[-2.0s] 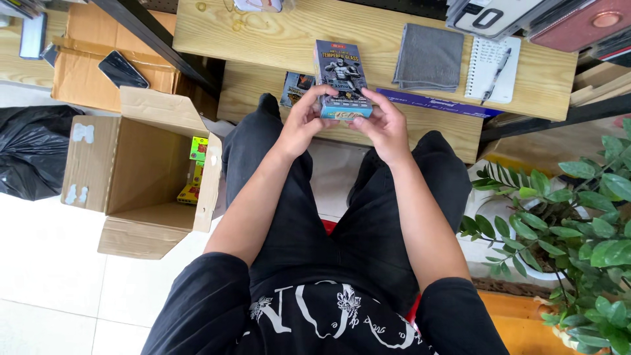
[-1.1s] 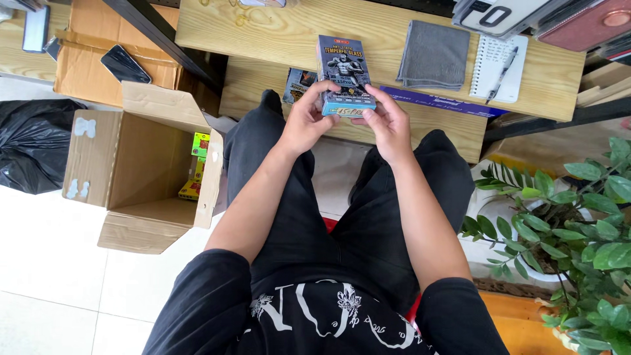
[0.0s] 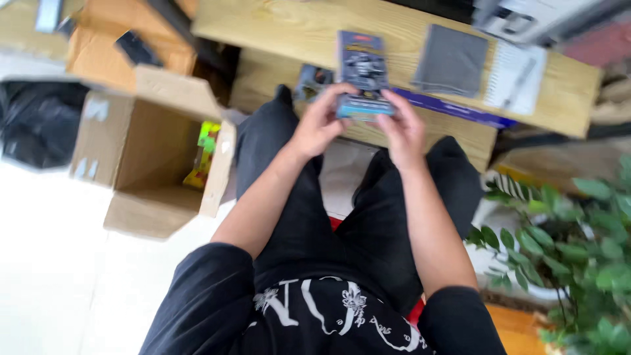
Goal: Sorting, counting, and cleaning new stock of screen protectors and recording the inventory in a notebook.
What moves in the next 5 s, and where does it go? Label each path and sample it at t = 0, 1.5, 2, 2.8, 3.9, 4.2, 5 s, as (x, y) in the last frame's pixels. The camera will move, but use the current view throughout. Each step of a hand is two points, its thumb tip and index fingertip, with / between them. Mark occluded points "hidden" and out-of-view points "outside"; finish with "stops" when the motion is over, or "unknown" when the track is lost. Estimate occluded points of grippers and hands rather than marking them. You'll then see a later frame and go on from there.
gray and blue tempered glass boxes: (362, 73) (238, 78) (212, 95) (198, 185) stops
silver anti-static screen protector box: (313, 83) (313, 83) (313, 83) (313, 83) (295, 92) (323, 123) (328, 210)
left hand: (354, 121)/(358, 90) (233, 86)/(225, 83) (224, 86)/(202, 82) (320, 155)/(304, 117) (344, 226)/(347, 212) (318, 188)/(318, 173) (306, 203)/(336, 157)
right hand: (378, 117)/(385, 93) (313, 207)/(322, 174) (302, 201)/(305, 168) (312, 156)/(305, 132) (315, 120)/(298, 96) (350, 133)/(348, 124) (405, 162)/(381, 156)

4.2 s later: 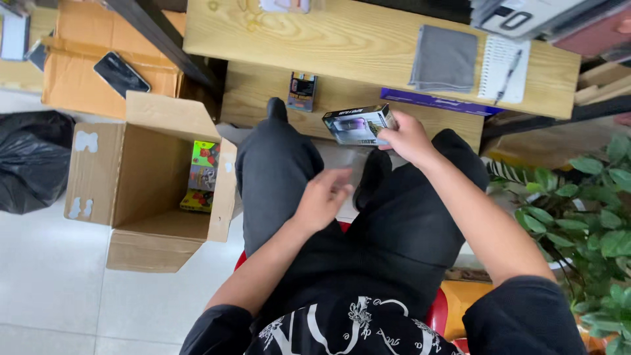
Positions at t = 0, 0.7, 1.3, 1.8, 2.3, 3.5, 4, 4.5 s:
silver anti-static screen protector box: (359, 125) (381, 215) (386, 230) (387, 237) (376, 207) (342, 267) (345, 236) (361, 247)
gray cleaning cloth: (445, 58) (445, 58) (445, 58) (445, 58) (488, 93) (369, 236) (350, 288) (356, 299)
left hand: (351, 187)/(351, 173) (344, 201)/(372, 158) (342, 181)/(388, 157) (340, 179)/(385, 170) (339, 154)/(373, 149) (350, 181)/(386, 178) (309, 176)/(354, 153) (322, 188)/(368, 162)
right hand: (380, 136)/(378, 128) (437, 167)/(412, 160) (412, 176)/(398, 175) (415, 173)/(410, 168) (456, 133)/(469, 103) (327, 282)/(350, 223) (341, 300)/(332, 274) (343, 339)/(332, 271)

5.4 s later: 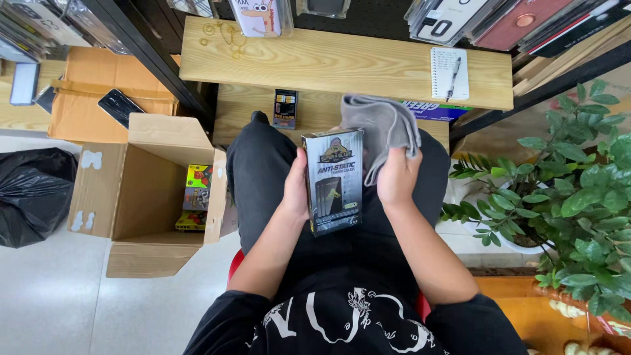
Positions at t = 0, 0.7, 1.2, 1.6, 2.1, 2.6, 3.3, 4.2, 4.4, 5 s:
silver anti-static screen protector box: (334, 181) (345, 191) (333, 207) (309, 165) (295, 158) (303, 177) (298, 151) (327, 159) (327, 179) (335, 205)
gray cleaning cloth: (383, 130) (366, 150) (335, 169) (315, 219) (355, 216) (308, 167) (327, 213) (396, 168) (345, 161) (350, 156)
left hand: (300, 149)/(338, 140) (335, 165)/(343, 138) (325, 155)/(325, 127) (291, 136)/(291, 114) (270, 126)/(270, 111) (300, 144)/(291, 121) (274, 132)/(262, 114) (294, 143)/(328, 142) (316, 154)/(344, 151) (314, 150)/(341, 157)
right hand: (389, 144)/(388, 122) (371, 164)/(370, 131) (335, 188)/(333, 156) (316, 243)/(309, 208) (376, 214)/(363, 199) (315, 199)/(308, 154) (328, 213)/(326, 202) (399, 176)/(401, 157) (334, 221)/(331, 163) (321, 206)/(321, 153)

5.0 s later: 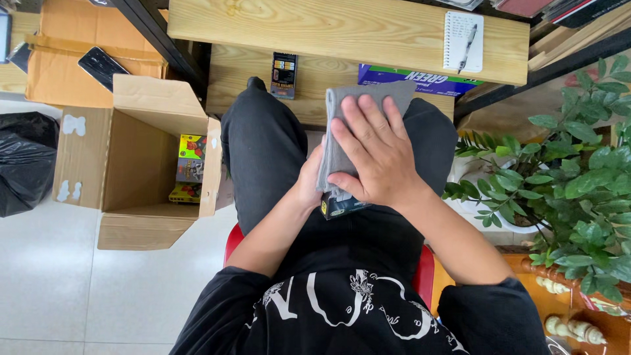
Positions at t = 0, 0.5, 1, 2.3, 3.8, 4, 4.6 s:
silver anti-static screen protector box: (340, 182) (340, 138) (320, 127) (337, 171) (310, 125) (329, 137) (314, 132)
gray cleaning cloth: (361, 130) (338, 172) (380, 175) (351, 139) (342, 184) (371, 148) (323, 171)
left hand: (319, 122)/(349, 131) (302, 110)/(345, 128) (291, 92)/(327, 108) (319, 136)/(338, 134) (301, 119)/(280, 81) (332, 127)/(309, 87) (300, 119)/(288, 87)
right hand: (325, 183)/(327, 125) (301, 220)/(304, 175) (386, 168)/(376, 163) (329, 178)/(330, 131) (350, 175)/(331, 168) (375, 164)/(367, 125) (316, 201)/(313, 164)

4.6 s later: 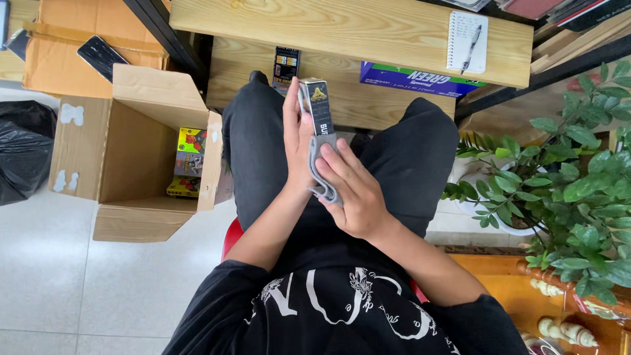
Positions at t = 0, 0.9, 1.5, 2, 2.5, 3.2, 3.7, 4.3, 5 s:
silver anti-static screen protector box: (317, 128) (334, 172) (319, 124) (288, 122) (294, 137) (296, 147) (290, 139) (371, 174) (362, 157)
gray cleaning cloth: (325, 168) (334, 122) (321, 175) (350, 205) (319, 174) (318, 185) (359, 186) (421, 167) (371, 199)
left hand: (303, 115)/(292, 82) (325, 122)/(309, 88) (327, 113)/(297, 78) (266, 97)/(293, 98) (264, 122)/(315, 114) (263, 133)/(319, 121) (246, 122)/(301, 99) (369, 222)/(377, 133) (355, 216)/(370, 133)
right hand: (318, 197)/(316, 161) (328, 158)/(329, 116) (319, 198)/(315, 169) (364, 198)/(351, 187) (305, 207)/(295, 182) (307, 227)/(287, 199) (368, 180)/(357, 168) (438, 192)/(411, 148) (383, 253)/(359, 202)

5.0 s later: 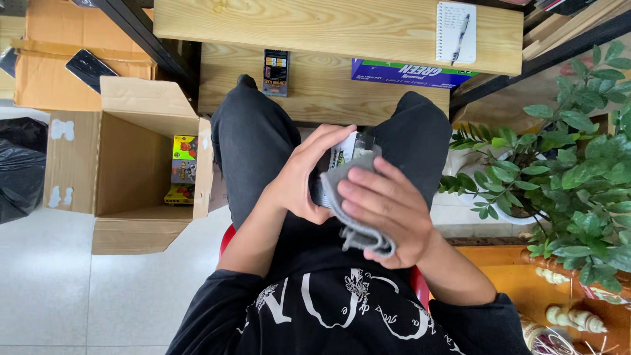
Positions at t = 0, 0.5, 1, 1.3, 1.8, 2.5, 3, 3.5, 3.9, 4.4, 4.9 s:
silver anti-static screen protector box: (345, 158) (351, 189) (344, 162) (346, 177) (337, 153) (330, 146) (313, 131) (343, 175) (333, 159) (317, 148) (325, 178)
gray cleaning cloth: (355, 200) (379, 167) (355, 206) (379, 158) (369, 168) (365, 171) (364, 199) (364, 148) (381, 134) (395, 134) (345, 146)
left hand: (342, 218)/(352, 133) (344, 224)/(363, 148) (339, 213)/(352, 131) (342, 211)/(358, 133) (342, 195)/(336, 106) (340, 185)/(321, 99) (327, 172)/(297, 88) (344, 200)/(349, 129) (329, 200)/(338, 109) (285, 144)/(312, 83) (308, 138)/(333, 121)
right hand: (368, 255)/(343, 204) (393, 204)/(366, 158) (373, 250)/(343, 208) (395, 179)/(368, 143) (391, 183)/(375, 155) (384, 204)/(362, 157) (389, 207)/(362, 180) (380, 180)/(350, 145) (404, 119)/(386, 133) (422, 112)/(397, 103) (329, 189)/(318, 133)

